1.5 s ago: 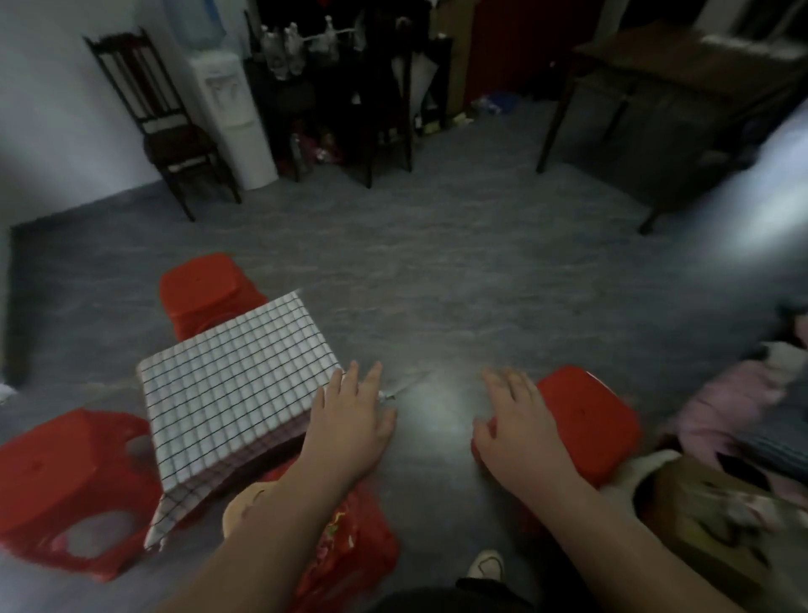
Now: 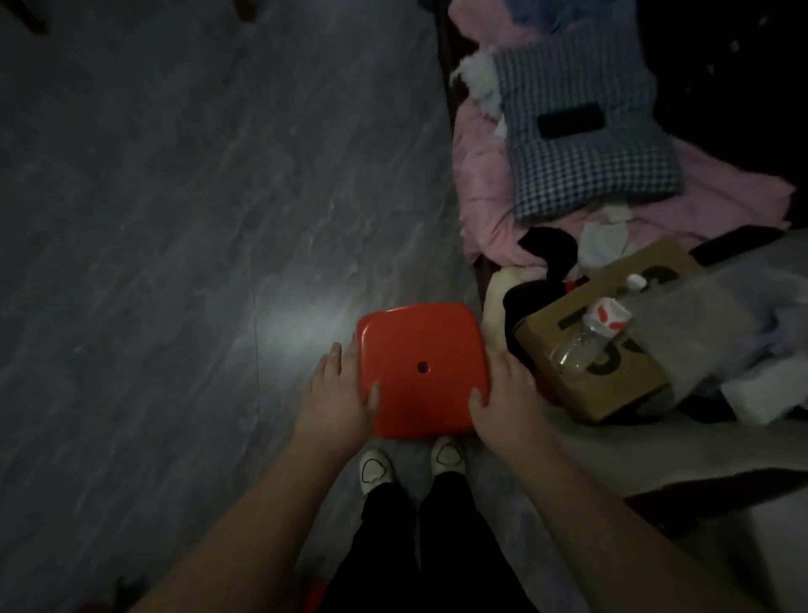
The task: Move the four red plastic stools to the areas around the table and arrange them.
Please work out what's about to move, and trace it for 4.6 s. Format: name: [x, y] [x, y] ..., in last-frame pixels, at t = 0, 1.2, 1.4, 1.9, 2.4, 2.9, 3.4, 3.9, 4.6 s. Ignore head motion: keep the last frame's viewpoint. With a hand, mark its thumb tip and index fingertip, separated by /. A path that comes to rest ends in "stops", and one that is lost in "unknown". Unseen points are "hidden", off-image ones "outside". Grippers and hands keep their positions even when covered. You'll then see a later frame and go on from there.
plain red plastic stool: [423, 369] [406, 348] [388, 351] [102, 307] outside outside outside outside outside
left hand: [379, 379]/[352, 336] [358, 345]/[284, 300] [295, 349]/[168, 274] outside outside unknown
right hand: [474, 391]/[491, 350] [459, 357]/[486, 319] [465, 345]/[503, 278] [212, 179]/outside outside outside outside unknown

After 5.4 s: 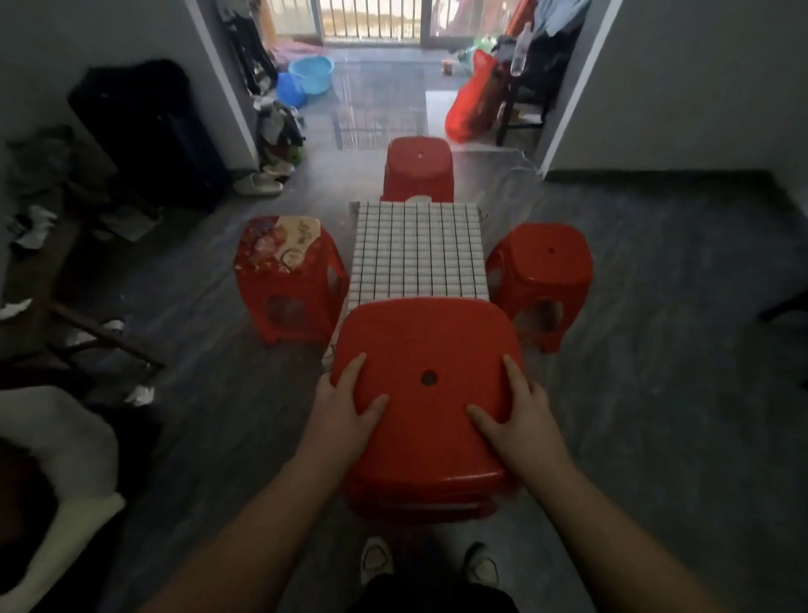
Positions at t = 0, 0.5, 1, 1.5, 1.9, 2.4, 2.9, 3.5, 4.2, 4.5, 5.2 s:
plain red plastic stool: [428, 402] [424, 433] [425, 427] [420, 422] [419, 439] [421, 475] [418, 487] [414, 467] stops
left hand: [385, 395]/[360, 351] [394, 419]/[379, 392] [395, 417]/[382, 391] [400, 440]/[381, 399] [399, 472]/[379, 429] [399, 518]/[380, 469] [397, 524]/[377, 476] [388, 516]/[372, 482] [374, 555]/[349, 471] [463, 506]/[436, 425] outside
right hand: [470, 406]/[510, 352] [445, 424]/[467, 395] [440, 420]/[460, 395] [441, 431]/[462, 397] [444, 461]/[466, 423] [446, 506]/[470, 467] [444, 514]/[467, 475] [456, 511]/[468, 476] [510, 588]/[539, 505] [584, 539]/[614, 462] outside

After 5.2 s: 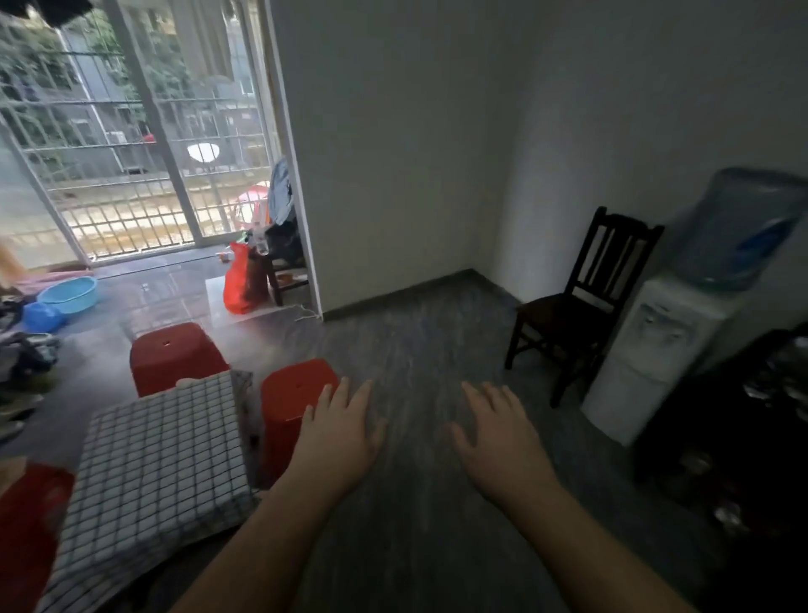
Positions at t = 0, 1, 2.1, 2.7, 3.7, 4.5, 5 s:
plain red plastic stool: [293, 404] [293, 404] [293, 404] [293, 404] [302, 397] [332, 371] [351, 368]
left hand: [384, 414]/[369, 373] [405, 251]/[397, 237] [312, 243]/[290, 243] [269, 296]/[244, 306] [312, 393]/[297, 420] [345, 373]/[331, 395] [364, 373]/[352, 395]
right hand: [451, 417]/[467, 377] [447, 249]/[462, 234] [341, 220]/[331, 214] [277, 268]/[259, 267] [303, 373]/[280, 364] [334, 353]/[311, 345] [352, 354]/[330, 346]

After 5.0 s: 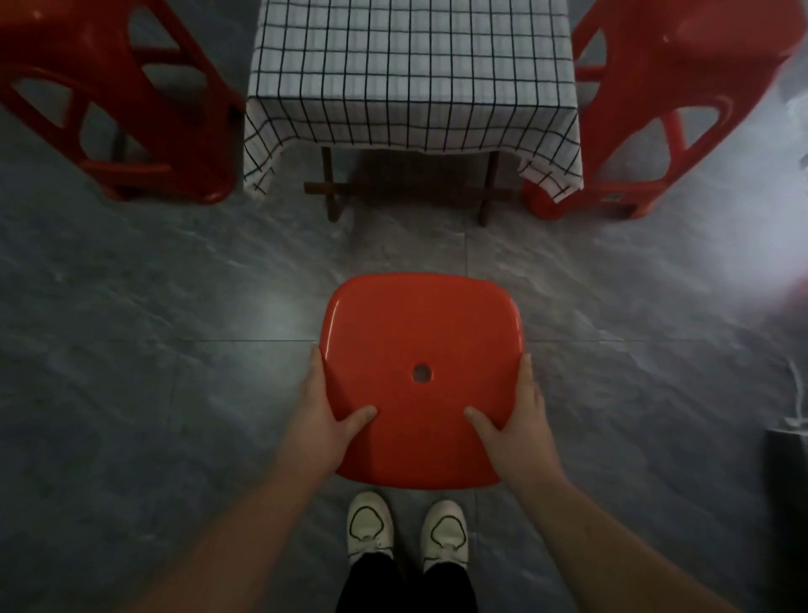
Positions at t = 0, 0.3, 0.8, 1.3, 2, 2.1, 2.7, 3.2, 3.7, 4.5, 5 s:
left hand: [377, 405]/[316, 338] [375, 403]/[312, 339] [118, 272]/[93, 108] unknown
right hand: [468, 406]/[531, 350] [470, 404]/[529, 349] [593, 373]/[630, 224] unknown

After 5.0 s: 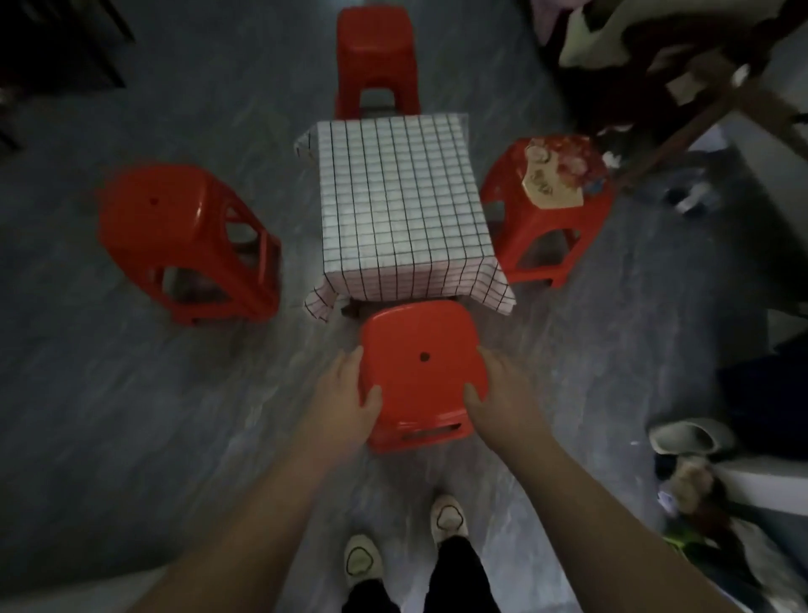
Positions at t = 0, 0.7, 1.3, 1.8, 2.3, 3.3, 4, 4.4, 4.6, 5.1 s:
plain red plastic stool: [423, 372] [422, 367] [437, 424] [434, 430] [440, 434] stops
left hand: [377, 383]/[357, 345] [404, 394]/[369, 369] [414, 461]/[381, 425] [411, 471]/[377, 435] [411, 457]/[380, 401] outside outside outside outside outside
right hand: [464, 382]/[476, 348] [453, 379]/[481, 341] [471, 453]/[498, 410] [471, 459]/[497, 416] [507, 447]/[519, 392] outside outside outside outside outside

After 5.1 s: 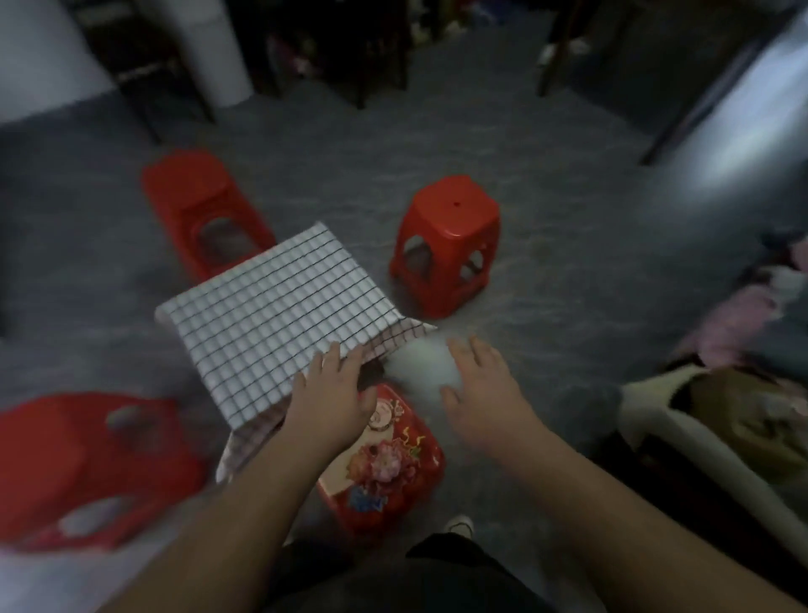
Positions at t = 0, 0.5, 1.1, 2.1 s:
red stool with floral printed seat: [381, 461] [381, 461] [376, 451] [418, 507]
left hand: [376, 383]/[356, 340] [325, 472]/[296, 445] [359, 488]/[318, 481] [404, 560]/[360, 548]
right hand: [443, 383]/[454, 333] [399, 433]/[393, 390] [402, 453]/[409, 408] [451, 519]/[454, 466]

